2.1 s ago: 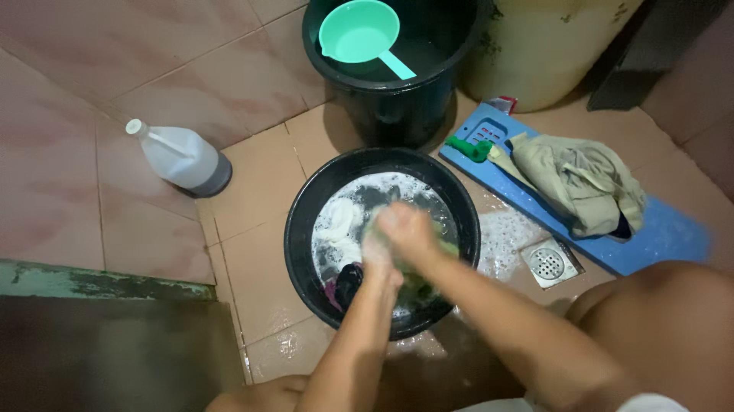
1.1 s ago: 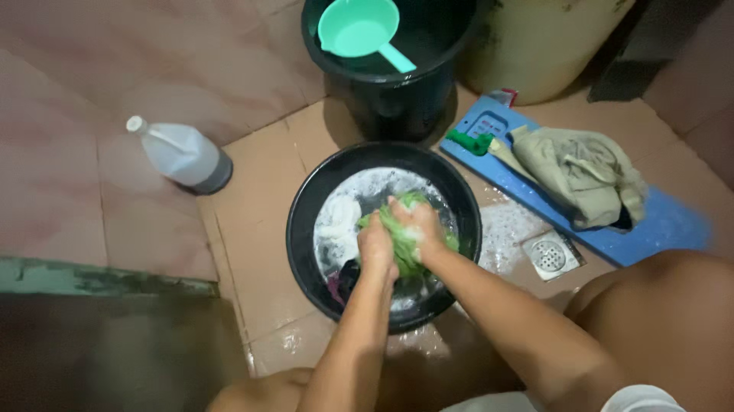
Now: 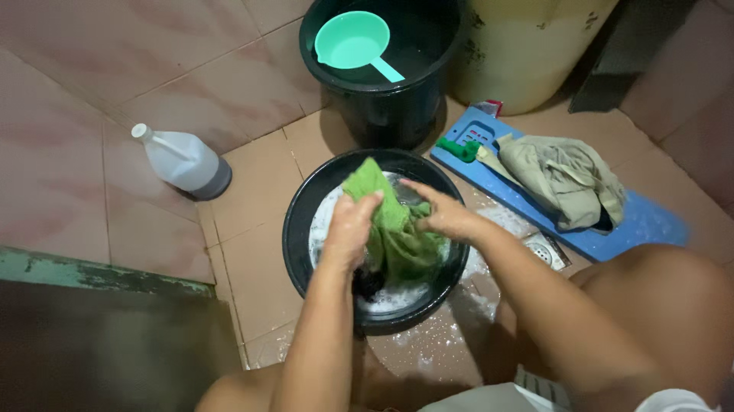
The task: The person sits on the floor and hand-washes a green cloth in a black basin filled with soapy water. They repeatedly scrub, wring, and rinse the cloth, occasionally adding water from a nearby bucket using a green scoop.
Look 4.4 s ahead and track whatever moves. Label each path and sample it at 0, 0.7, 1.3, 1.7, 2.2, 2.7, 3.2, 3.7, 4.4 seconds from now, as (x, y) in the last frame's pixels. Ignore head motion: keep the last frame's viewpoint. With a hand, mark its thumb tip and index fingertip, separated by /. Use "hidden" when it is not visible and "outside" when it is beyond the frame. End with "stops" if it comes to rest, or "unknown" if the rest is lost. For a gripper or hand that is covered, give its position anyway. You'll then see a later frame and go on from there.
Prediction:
green cloth: (396, 229) (407, 248) (406, 216) (390, 249) (410, 247) (389, 212) (388, 244) (404, 241) (401, 239)
left hand: (377, 194)/(381, 187) (384, 217)/(399, 218) (373, 164)/(397, 164) (352, 200)/(365, 203) (379, 208)/(385, 209) (334, 162)/(360, 164) (367, 201)/(373, 199) (385, 210)/(391, 207) (354, 202)/(355, 206)
right hand: (418, 229)/(407, 187) (383, 198)/(380, 200) (436, 204)/(424, 208) (371, 212)/(372, 221) (394, 218)/(391, 226) (442, 200)/(411, 213) (388, 225)/(390, 217) (386, 157)/(387, 173) (421, 191)/(423, 202)

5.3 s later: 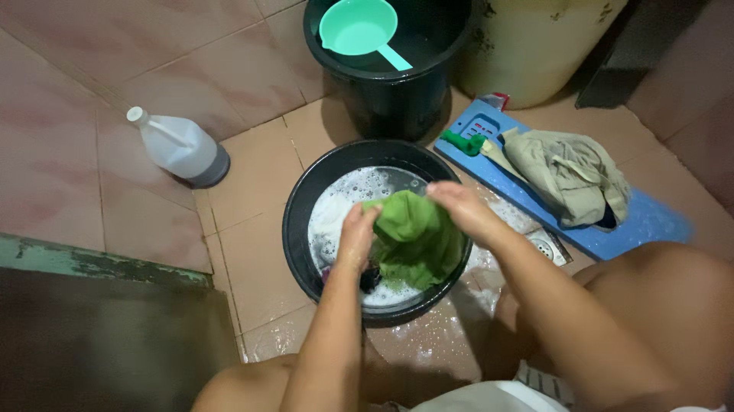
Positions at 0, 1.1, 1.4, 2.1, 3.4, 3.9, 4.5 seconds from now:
green cloth: (415, 238) (422, 241) (417, 243) (405, 251) (422, 213) (415, 245) (421, 229)
left hand: (379, 203)/(377, 202) (369, 196)/(385, 190) (368, 194)/(393, 192) (390, 203)/(388, 203) (424, 258)/(416, 247) (394, 194)/(395, 196) (373, 194)/(388, 191)
right hand: (427, 188)/(424, 195) (366, 191)/(366, 192) (359, 193)/(371, 200) (412, 227)/(402, 188) (421, 129)/(423, 144) (399, 224)/(386, 199) (361, 196)/(364, 195)

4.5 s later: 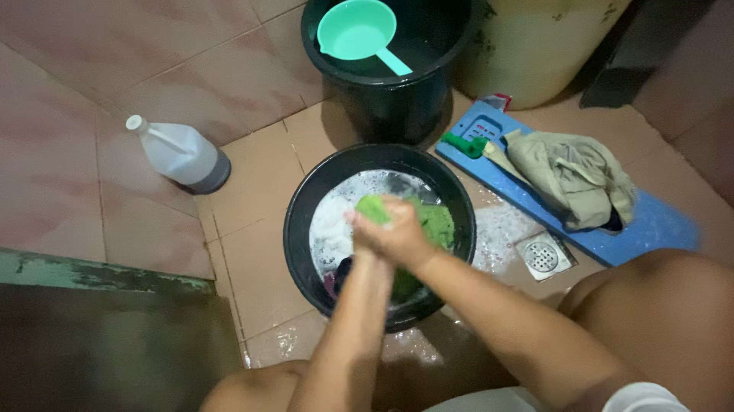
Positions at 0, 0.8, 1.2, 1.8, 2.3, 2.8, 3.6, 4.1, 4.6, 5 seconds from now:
green cloth: (422, 238) (422, 226) (419, 252) (430, 242) (438, 231) (423, 245) (419, 240) (414, 255) (421, 226) (414, 242)
left hand: (373, 202)/(389, 199) (401, 245)/(395, 246) (391, 196)/(398, 201) (385, 201)/(401, 198) (433, 234)/(432, 233) (398, 203)/(397, 208) (393, 203)/(408, 209) (392, 192)/(406, 199) (403, 238)/(400, 236) (370, 194)/(392, 198)
right hand: (360, 206)/(364, 204) (422, 160)/(424, 162) (400, 194)/(390, 206) (375, 192)/(380, 192) (428, 132)/(430, 157) (417, 233)/(409, 202) (385, 188)/(389, 195) (401, 193)/(399, 191) (417, 150)/(422, 159) (429, 184)/(416, 178)

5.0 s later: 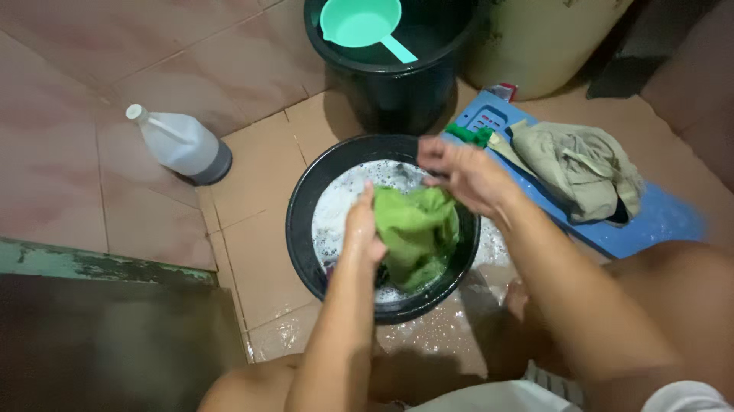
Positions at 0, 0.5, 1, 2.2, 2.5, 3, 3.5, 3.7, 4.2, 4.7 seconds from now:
green cloth: (415, 231) (408, 229) (423, 245) (438, 236) (426, 250) (422, 244) (414, 211) (431, 222) (422, 231) (422, 230)
left hand: (370, 182)/(393, 187) (352, 170)/(366, 179) (385, 194)/(403, 192) (388, 199)/(407, 196) (404, 204)/(421, 218) (404, 204)/(409, 206) (359, 181)/(387, 180) (384, 195)/(402, 192) (398, 189)/(407, 190) (423, 258)/(421, 236)
right hand: (430, 172)/(418, 166) (414, 210)/(410, 206) (380, 179)/(385, 196) (380, 182)/(387, 198) (393, 163)/(401, 173) (410, 201)/(404, 185) (407, 172)/(395, 160) (374, 188)/(381, 194) (410, 187)/(418, 175) (402, 174)/(419, 187)

